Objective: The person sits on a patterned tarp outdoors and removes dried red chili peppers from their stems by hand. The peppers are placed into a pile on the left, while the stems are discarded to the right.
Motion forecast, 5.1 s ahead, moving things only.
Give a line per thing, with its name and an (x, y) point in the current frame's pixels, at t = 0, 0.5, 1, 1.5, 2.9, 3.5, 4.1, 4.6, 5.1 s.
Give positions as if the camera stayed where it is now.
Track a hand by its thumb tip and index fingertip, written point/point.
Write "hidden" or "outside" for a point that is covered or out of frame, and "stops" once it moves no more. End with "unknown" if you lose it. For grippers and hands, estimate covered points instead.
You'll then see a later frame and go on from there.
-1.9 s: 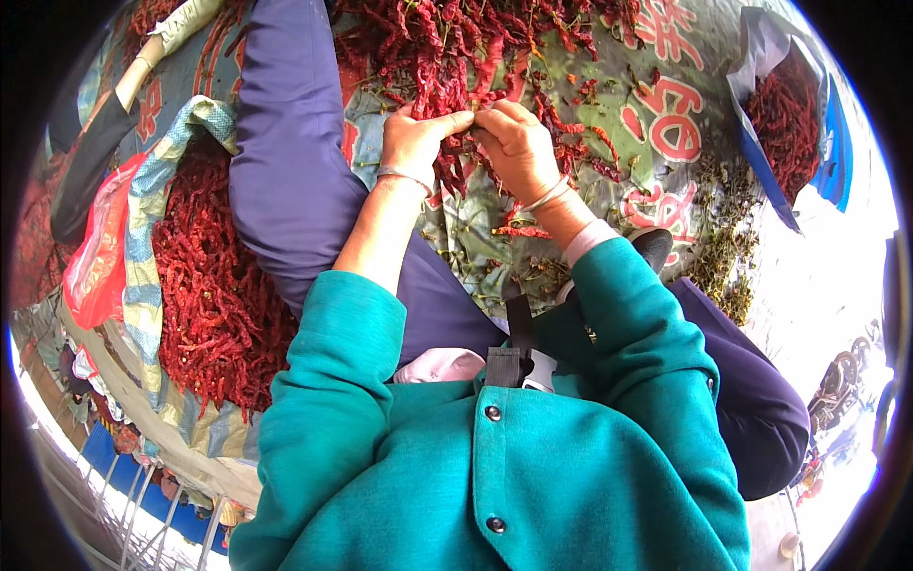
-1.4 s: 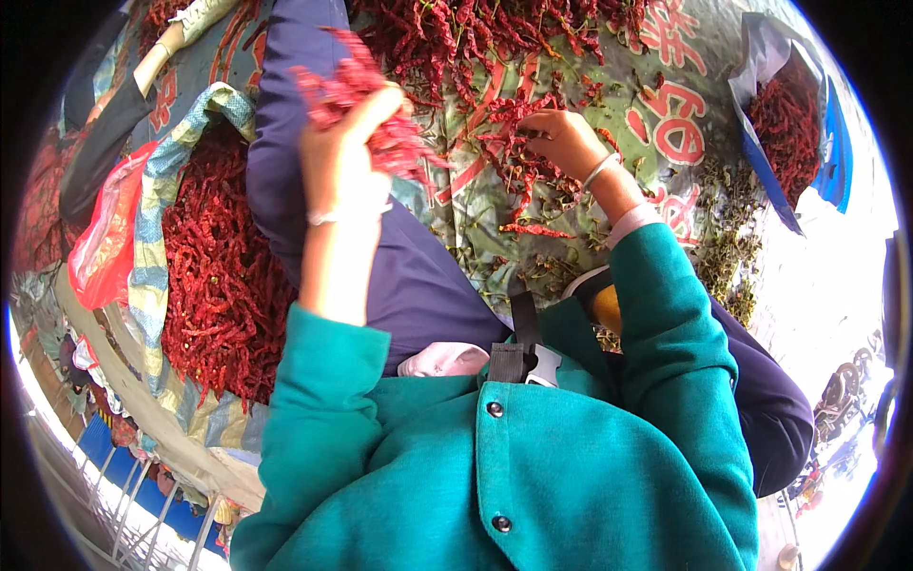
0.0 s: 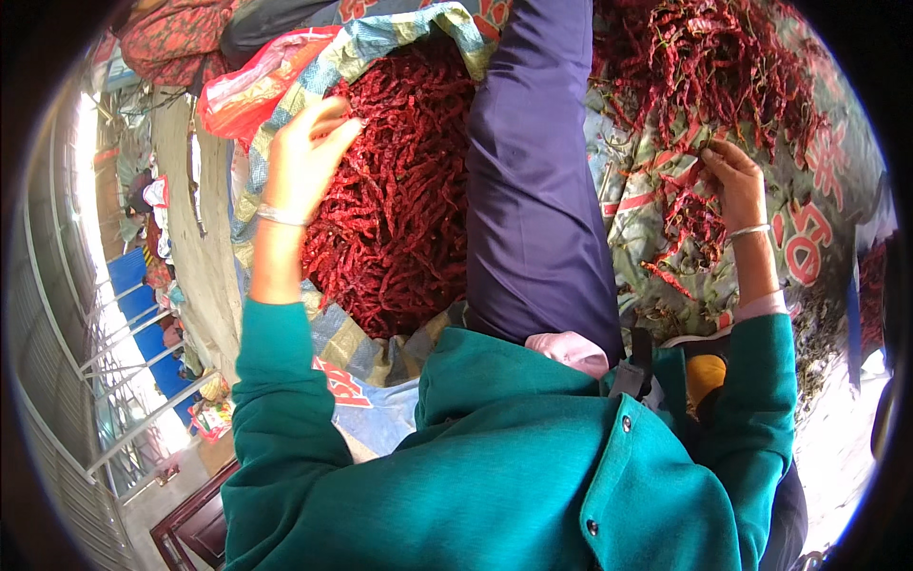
bunch of dried red chilies: hidden hidden hidden (640, 125) (675, 180) (656, 161) (679, 187) (667, 189) (616, 91)
small heap of chili scraps and stems: (690, 217) (690, 217) (690, 217) (690, 217) (690, 217) (690, 217) (690, 217) (690, 217) (697, 243)
left hand: (357, 123)/(346, 104) (709, 183)/(703, 178) (675, 216)/(681, 211) (660, 132)/(654, 134) (697, 195)/(695, 193) (676, 153)/(676, 151) (688, 207)/(697, 186) (690, 205)/(685, 201) (637, 73)/(632, 76)
right hand: (707, 151)/(704, 142) (713, 166)/(719, 148) (724, 165)/(724, 153) (715, 224)/(709, 209) (699, 175)/(700, 167) (708, 189)/(706, 183) (704, 208)/(702, 195) (730, 188)/(727, 186) (690, 248)/(682, 217)

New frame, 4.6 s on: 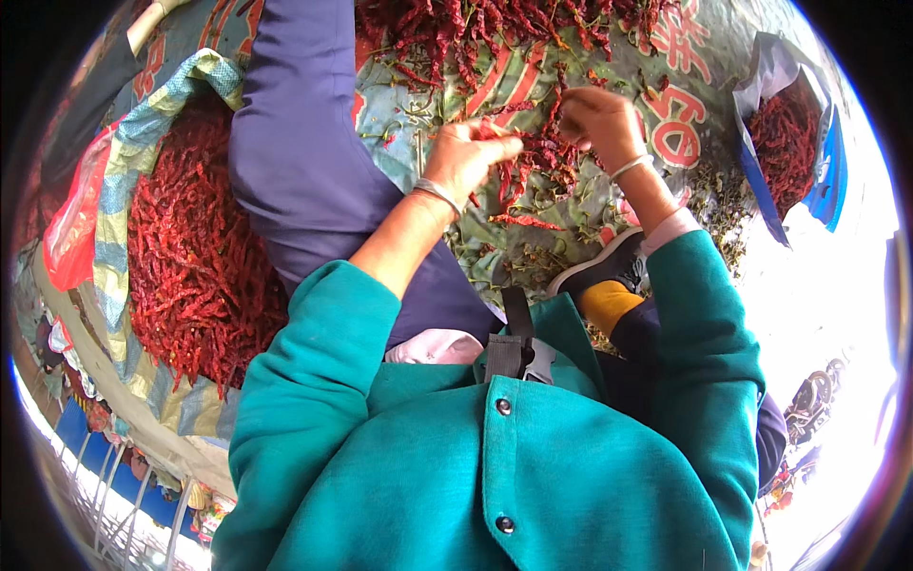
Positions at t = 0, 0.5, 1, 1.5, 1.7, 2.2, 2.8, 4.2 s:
bunch of dried red chilies: (485, 137) (389, 62) (413, 73) (460, 83) (449, 85) (453, 72) (436, 78) (398, 68)
long orange-red chili: (525, 220) (529, 237) (530, 249) stops
small heap of chili scraps and stems: (539, 157) (533, 189) (536, 198) stops
left hand: (517, 143)/(512, 141) (406, 31)/(404, 36) (441, 49)/(436, 56) (495, 80)/(489, 77) (481, 72)/(479, 77) (487, 73)/(480, 70) (460, 74)/(452, 66) (416, 47)/(407, 51)
right hand: (563, 105)/(560, 104) (540, 183)/(518, 155) (496, 34)/(513, 36) (495, 100)/(489, 96) (497, 101)/(491, 93) (511, 71)/(506, 71) (505, 84)/(513, 79) (481, 147)/(468, 137)

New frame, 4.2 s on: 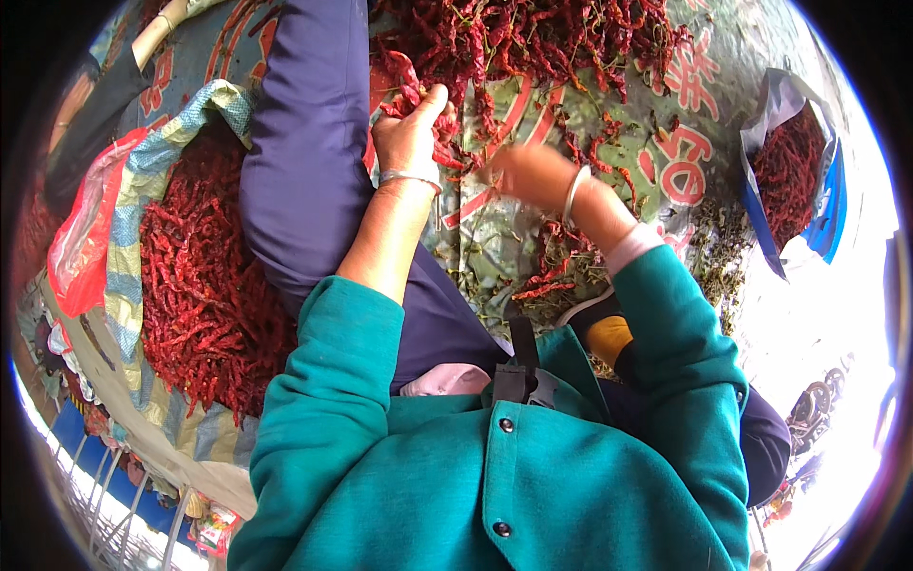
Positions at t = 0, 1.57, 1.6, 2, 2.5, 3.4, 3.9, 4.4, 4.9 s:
bunch of dried red chilies: (422, 108) (462, 123) (468, 124) (459, 128) (469, 126) (443, 115) (426, 113) (471, 138) (430, 127)
left hand: (441, 87)/(432, 90) (493, 122)/(497, 114) (499, 123)/(502, 114) (489, 125)/(488, 122) (503, 120)/(499, 110) (472, 93)/(472, 92) (460, 97)/(450, 99) (504, 132)/(500, 129) (452, 117)/(449, 115)
right hand: (499, 188)/(486, 178) (532, 124)/(530, 111) (527, 128)/(526, 111) (504, 159)/(505, 148) (510, 109)/(507, 111) (516, 180)/(509, 169) (523, 99)/(508, 82) (501, 161)/(506, 141) (502, 114)/(520, 110)

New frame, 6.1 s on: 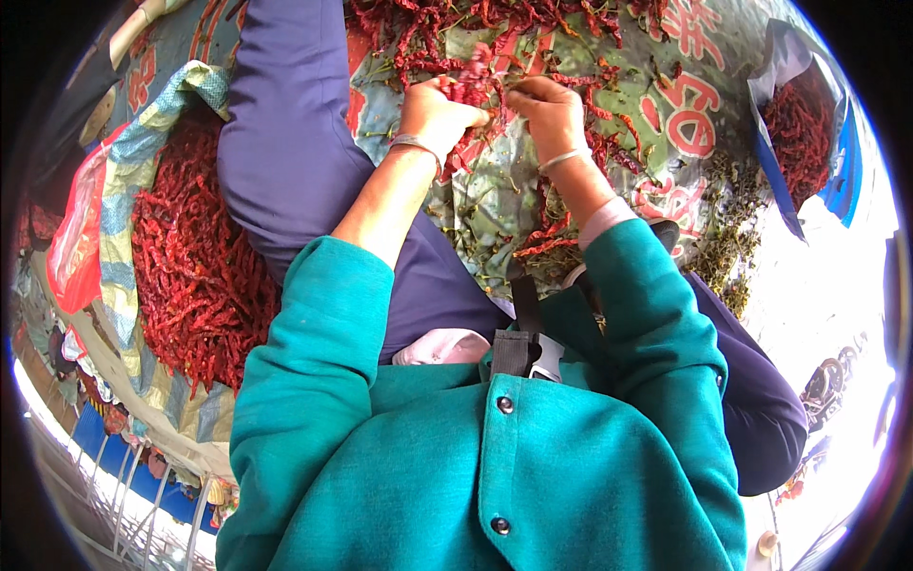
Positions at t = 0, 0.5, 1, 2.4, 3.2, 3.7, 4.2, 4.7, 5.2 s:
bunch of dried red chilies: (465, 100) (451, 89) (470, 86) (449, 88) (391, 53) (390, 68) (446, 57) (405, 60) (421, 80)
left hand: (484, 114)/(475, 99) (486, 85)/(485, 79) (489, 103)/(482, 87) (480, 80)/(477, 73) (400, 43)/(404, 36) (427, 62)/(421, 70) (477, 68)/(457, 49) (429, 50)/(420, 37) (455, 70)/(454, 66)
right hand: (507, 92)/(507, 89) (516, 82)/(506, 79) (495, 93)/(493, 93) (483, 108)/(490, 83) (510, 139)/(488, 125) (480, 65)/(485, 50) (474, 79)/(483, 75) (510, 197)/(484, 192) (496, 98)/(492, 90)

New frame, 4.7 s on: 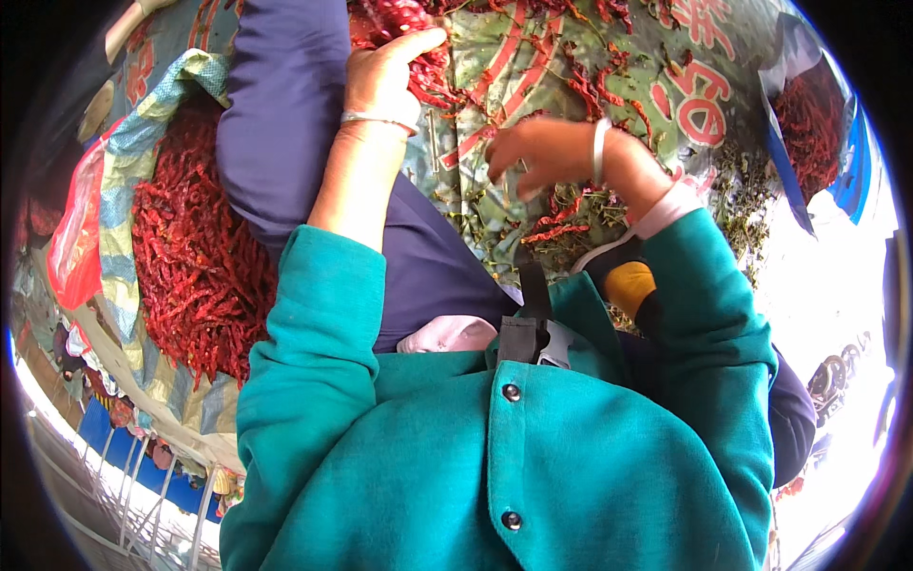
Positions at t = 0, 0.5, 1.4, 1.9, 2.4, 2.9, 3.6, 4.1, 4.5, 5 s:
bunch of dried red chilies: (408, 43) (426, 63) (388, 45) (444, 26) (399, 40) (415, 45) (436, 14) (358, 39) (421, 46) (435, 57)
left hand: (433, 32)/(423, 19) (460, 52)/(459, 49) (406, 28)/(410, 28) (484, 46)/(469, 22) (432, 38)/(429, 33) (447, 46)/(442, 43) (452, 29)/(424, 10) (382, 15)/(372, 16) (457, 48)/(445, 39) (459, 70)/(453, 53)
right hand: (517, 182)/(491, 176) (503, 81)/(498, 73) (483, 6)/outside (498, 13)/(494, 5) (530, 78)/(520, 56) (504, 76)/(518, 71) (472, 28)/(463, 32) (439, 59)/(429, 54) (467, 64)/(472, 52) (479, 46)/(463, 36)

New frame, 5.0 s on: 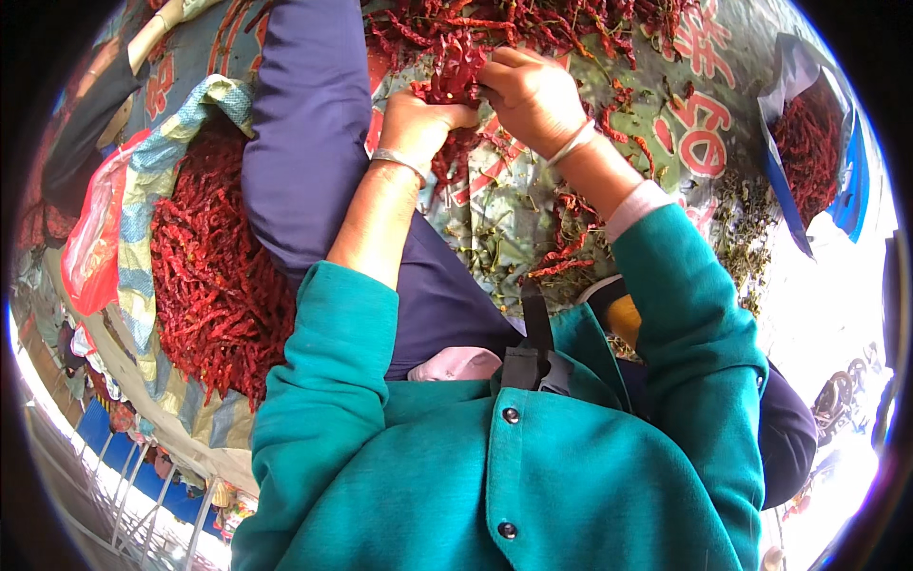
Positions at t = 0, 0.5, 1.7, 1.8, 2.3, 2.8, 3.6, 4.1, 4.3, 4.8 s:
bunch of dried red chilies: (454, 97) (414, 87) (404, 84) (415, 78) (402, 79) (396, 84) (390, 85) (387, 85) (398, 84) (443, 95)
left hand: (477, 112)/(471, 94) (442, 83)/(441, 72) (438, 82)/(424, 72) (448, 84)/(436, 75) (430, 94)/(420, 87) (429, 82)/(416, 76) (406, 68)/(395, 66) (416, 66)/(391, 55) (426, 64)/(414, 57) (474, 100)/(465, 85)
right hand: (495, 87)/(481, 76) (501, 113)/(509, 102) (476, 71)/(489, 68) (466, 82)/(470, 80) (534, 89)/(531, 81) (455, 67)/(456, 52) (532, 50)/(519, 50) (475, 37)/(466, 28) (503, 55)/(503, 40) (486, 89)/(491, 82)

